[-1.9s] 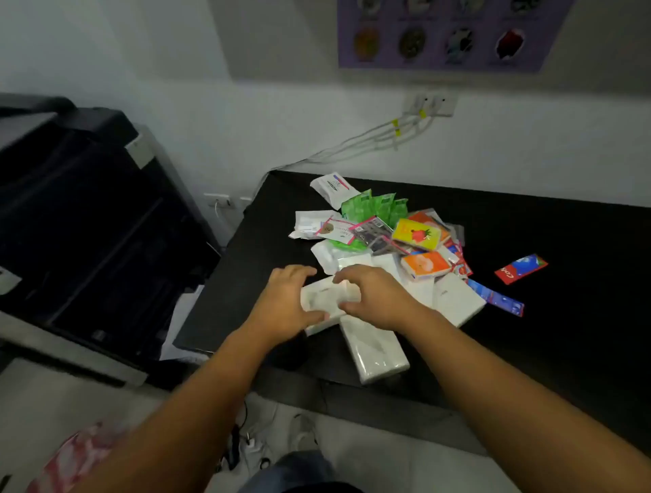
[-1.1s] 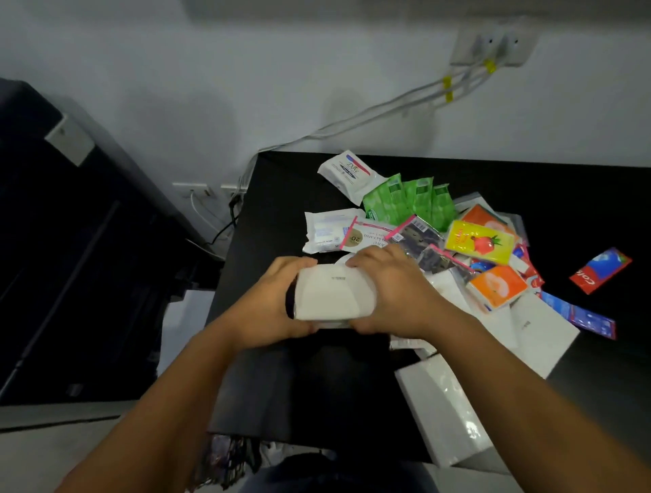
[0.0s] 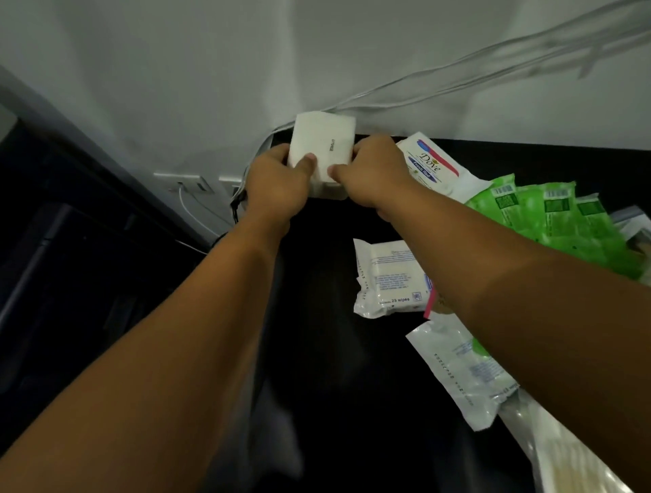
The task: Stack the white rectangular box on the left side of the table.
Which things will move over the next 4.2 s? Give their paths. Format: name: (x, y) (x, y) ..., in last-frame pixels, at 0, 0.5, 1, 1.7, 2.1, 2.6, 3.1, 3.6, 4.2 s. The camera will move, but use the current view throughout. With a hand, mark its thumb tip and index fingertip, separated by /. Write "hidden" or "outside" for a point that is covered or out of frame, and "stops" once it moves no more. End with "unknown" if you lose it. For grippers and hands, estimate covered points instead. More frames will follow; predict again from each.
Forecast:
white rectangular tissue box: (322, 150) (323, 152) (327, 171) stops
white rectangular tissue box: outside outside outside outside outside (514, 480) (343, 227) (316, 120) (319, 118)
left hand: (310, 153)/(308, 148) (306, 152)/(292, 150) (430, 300)/(414, 269) outside outside outside (308, 261)/(304, 242) (291, 142)/(292, 127) (291, 139)/(287, 122)
right hand: (329, 169)/(344, 157) (338, 170)/(345, 168) (528, 303)/(509, 279) outside outside outside/(591, 479) (374, 250)/(381, 233) (351, 145)/(340, 143) (345, 152)/(340, 154)

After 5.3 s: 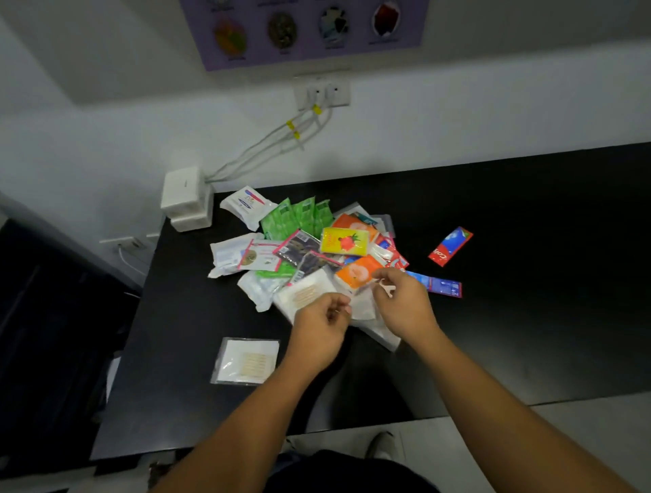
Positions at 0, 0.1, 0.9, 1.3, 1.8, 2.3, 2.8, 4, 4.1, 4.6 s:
white rectangular tissue box: (384, 320) (390, 309) (418, 296) (398, 249) (249, 231) (168, 194) (168, 168) (172, 176) stops
left hand: (345, 309)/(349, 304) (366, 325)/(370, 316) (407, 321)/(403, 295) (384, 263)/(367, 245) (222, 227)/(228, 217) (151, 200)/(148, 199) (158, 169)/(158, 180) (218, 227)/(214, 217) (244, 252)/(242, 243) (287, 318)/(287, 292)
right hand: (377, 287)/(371, 277) (397, 298)/(396, 283) (427, 287)/(442, 272) (419, 249)/(435, 218) (273, 224)/(284, 193) (179, 190)/(188, 188) (179, 174)/(182, 185) (247, 216)/(250, 214) (267, 234)/(268, 232) (326, 330)/(340, 336)

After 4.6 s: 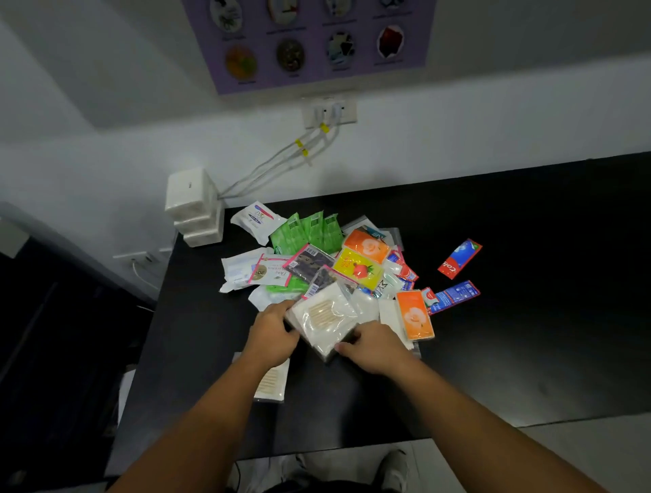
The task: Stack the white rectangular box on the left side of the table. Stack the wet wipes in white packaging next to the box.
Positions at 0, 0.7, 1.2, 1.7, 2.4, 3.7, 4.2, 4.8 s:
white rectangular tissue box: (321, 323) (300, 321) (252, 268) (188, 224) (172, 160) (174, 177) stops
left hand: (297, 333)/(297, 307) (284, 296)/(277, 297) (230, 265)/(221, 253) (157, 197)/(143, 190) (149, 158)/(151, 163) (140, 175)/(143, 176) (245, 243)/(243, 239) (252, 229)/(251, 215)
right hand: (336, 345)/(350, 351) (328, 332)/(325, 336) (285, 262)/(268, 306) (201, 233)/(204, 228) (174, 153)/(198, 166) (214, 198)/(215, 205) (261, 242)/(267, 232) (260, 223)/(270, 221)

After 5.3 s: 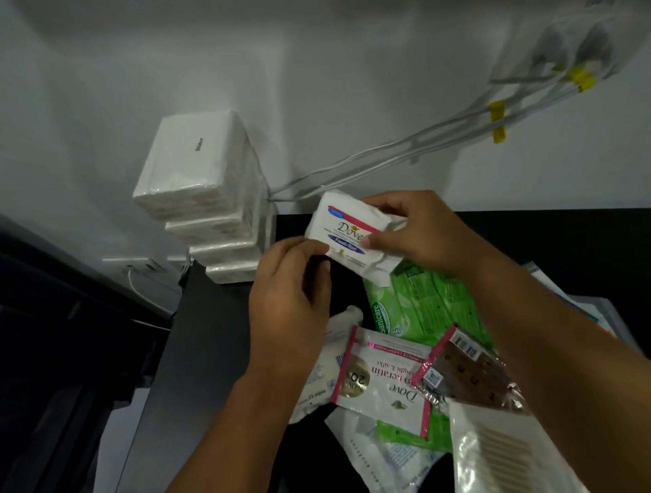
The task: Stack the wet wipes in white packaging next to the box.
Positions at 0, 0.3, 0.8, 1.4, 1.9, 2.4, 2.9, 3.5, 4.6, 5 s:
white Dove wet wipes pack: (354, 236) (387, 240) (329, 256) (325, 245) (320, 234) (322, 249) stops
white Dove wet wipes pack: (325, 371) (325, 371) (325, 371) (325, 371) (325, 371) (325, 371) (332, 356) (332, 296) (326, 239) (327, 226)
left hand: (320, 264)/(320, 245) (193, 223)/(192, 200) (245, 241)/(222, 219) (242, 238)/(225, 218) (240, 248)/(225, 221) (231, 289)/(204, 271) (340, 405)/(316, 316) (302, 302)/(346, 302) (316, 259)/(305, 254) (337, 265)/(306, 244)
right hand: (363, 247)/(358, 208) (394, 242)/(389, 207) (341, 251)/(327, 227) (297, 289)/(316, 233) (339, 265)/(306, 223) (315, 308)/(315, 259) (363, 370)/(357, 313) (350, 299)/(339, 297) (343, 250)/(347, 236) (348, 233)/(343, 238)

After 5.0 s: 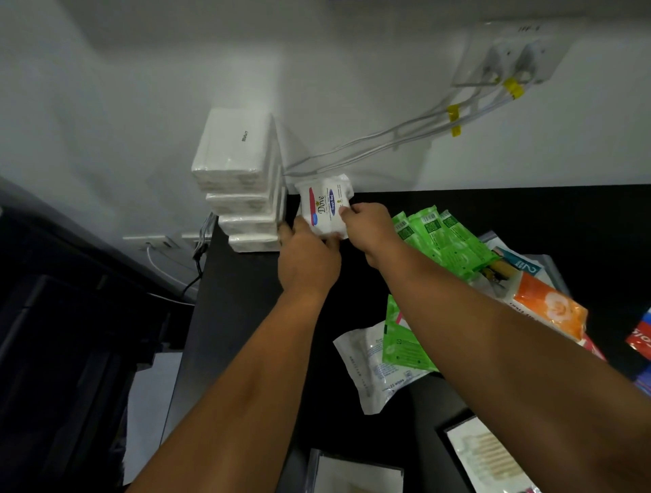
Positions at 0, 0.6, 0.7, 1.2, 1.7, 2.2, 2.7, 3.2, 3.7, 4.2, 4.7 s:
white Dove wet wipes pack: (373, 366) (373, 366) (373, 366) (373, 366) (386, 359) (377, 374) (369, 358) (340, 304) (324, 209) (320, 188) (318, 181)
white and pink Dove sachet: (380, 331) (380, 331) (380, 331) (380, 331) (414, 298) (445, 307) (463, 311) (463, 311) hidden hidden hidden
left hand: (334, 234)/(308, 219) (315, 230)/(299, 217) (319, 234)/(300, 218) (359, 289)/(350, 258) (423, 392)/(372, 324) (393, 407)/(356, 369) (371, 321)/(367, 368) (333, 300)/(307, 290) (327, 253)/(314, 243) (319, 243)/(317, 209) (323, 243)/(308, 192)
right hand: (342, 209)/(338, 213) (332, 212)/(330, 208) (335, 214)/(332, 213) (394, 268)/(380, 258) (429, 382)/(400, 354) (426, 409)/(406, 349) (410, 388)/(400, 372) (376, 333)/(364, 324) (346, 226)/(343, 229) (336, 206)/(336, 208) (329, 199)/(331, 197)

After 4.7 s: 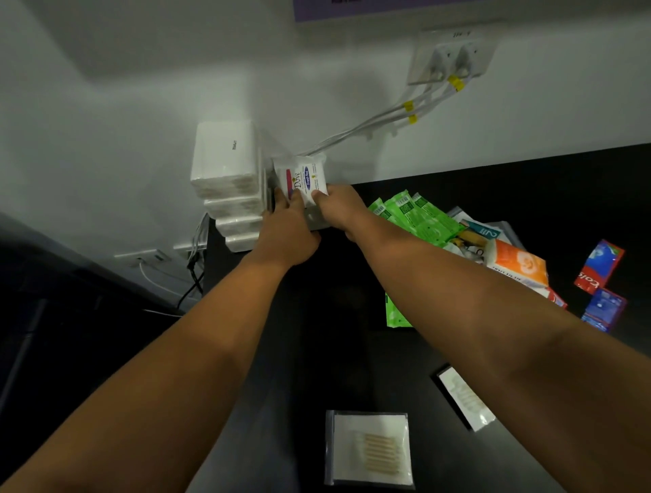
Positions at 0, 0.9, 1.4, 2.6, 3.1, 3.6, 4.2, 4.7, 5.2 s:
white Dove wet wipes pack: hidden hidden (480, 263) (452, 301) (387, 236) (307, 164) (303, 169) (299, 169) (303, 174)
white and pink Dove sachet: hidden hidden (455, 290) (400, 341) stops
left hand: (313, 233)/(294, 189) (364, 263)/(362, 241) (453, 301)/(406, 267) (465, 315)/(425, 295) (378, 243)/(363, 231) (306, 188)/(295, 187) (308, 217)/(292, 187) (304, 225)/(286, 182) (344, 251)/(345, 234)
right hand: (313, 193)/(314, 192) (409, 255)/(397, 242) (493, 306)/(475, 293) (463, 312)/(427, 271) (392, 260)/(392, 195) (330, 181)/(322, 180) (320, 188)/(317, 189) (319, 187)/(314, 187) (381, 232)/(380, 221)

